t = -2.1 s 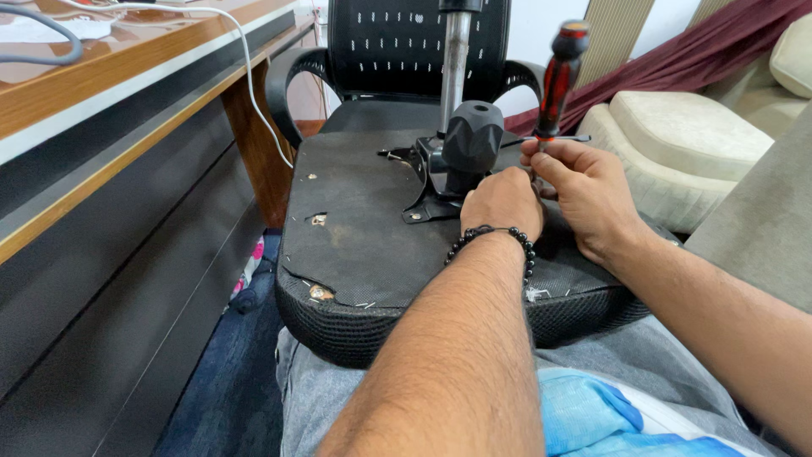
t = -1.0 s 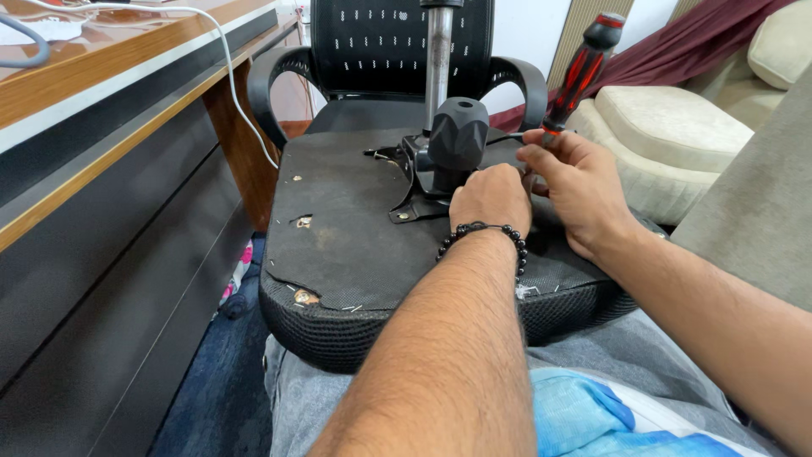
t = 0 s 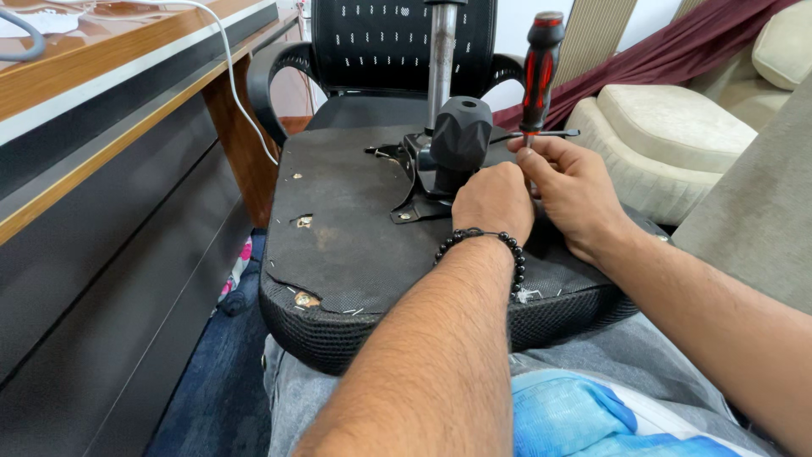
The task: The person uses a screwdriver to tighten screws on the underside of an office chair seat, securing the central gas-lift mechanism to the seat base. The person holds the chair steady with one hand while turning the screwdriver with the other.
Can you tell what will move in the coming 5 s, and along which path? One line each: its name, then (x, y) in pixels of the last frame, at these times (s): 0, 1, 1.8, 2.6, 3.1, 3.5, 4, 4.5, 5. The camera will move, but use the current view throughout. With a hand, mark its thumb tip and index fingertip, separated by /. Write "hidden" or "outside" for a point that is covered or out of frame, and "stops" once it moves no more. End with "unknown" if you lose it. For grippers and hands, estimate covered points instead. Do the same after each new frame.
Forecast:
red and black screwdriver: (537, 90) (540, 91) (553, 94) (540, 90) (553, 93) (554, 91) stops
left hand: (518, 187)/(516, 194) (535, 188)/(517, 191) (522, 196)/(518, 189) (531, 171)/(517, 188) (527, 184)/(520, 187) (525, 187)/(521, 188) (533, 181)/(523, 185) (530, 180)/(523, 182) (526, 187)/(523, 186)
right hand: (520, 154)/(508, 149) (522, 155)/(522, 149) (530, 156)/(519, 153) (529, 149)/(520, 155) (525, 157)/(523, 147) (526, 152)/(515, 150) (524, 156)/(538, 157) (529, 152)/(528, 158) (526, 149)/(523, 159)

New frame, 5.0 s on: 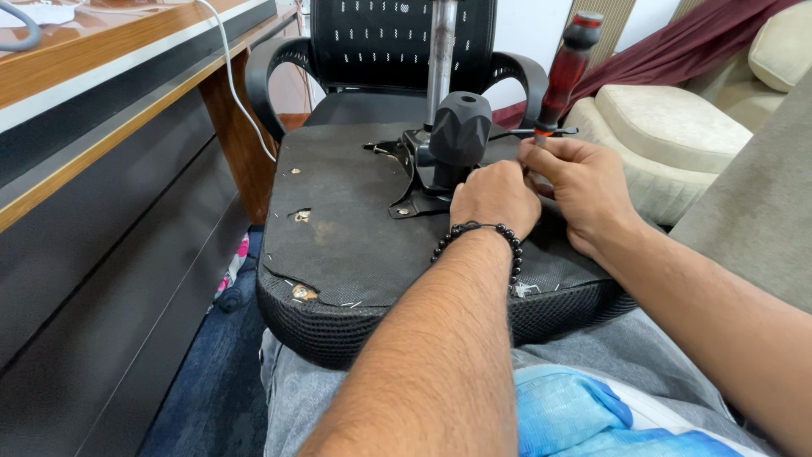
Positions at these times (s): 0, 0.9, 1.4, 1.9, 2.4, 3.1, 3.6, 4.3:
red and black screwdriver: (560, 88) (559, 88) (555, 91) (576, 95) (567, 92) (554, 90) (565, 92) (559, 89)

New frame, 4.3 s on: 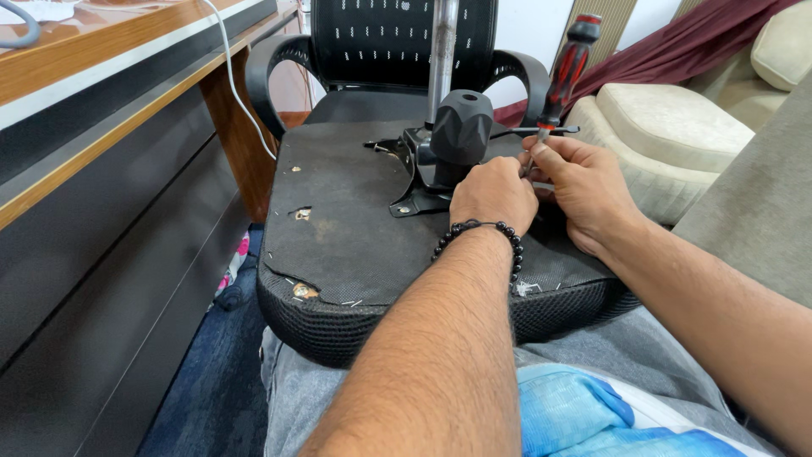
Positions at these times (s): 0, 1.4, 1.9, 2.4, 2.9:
red and black screwdriver: (561, 88) (591, 99) (576, 91) (552, 85) (561, 87)
right hand: (536, 145)/(525, 147) (535, 146)/(540, 158) (533, 141)/(540, 153) (532, 139)/(519, 145) (531, 148)/(533, 150)

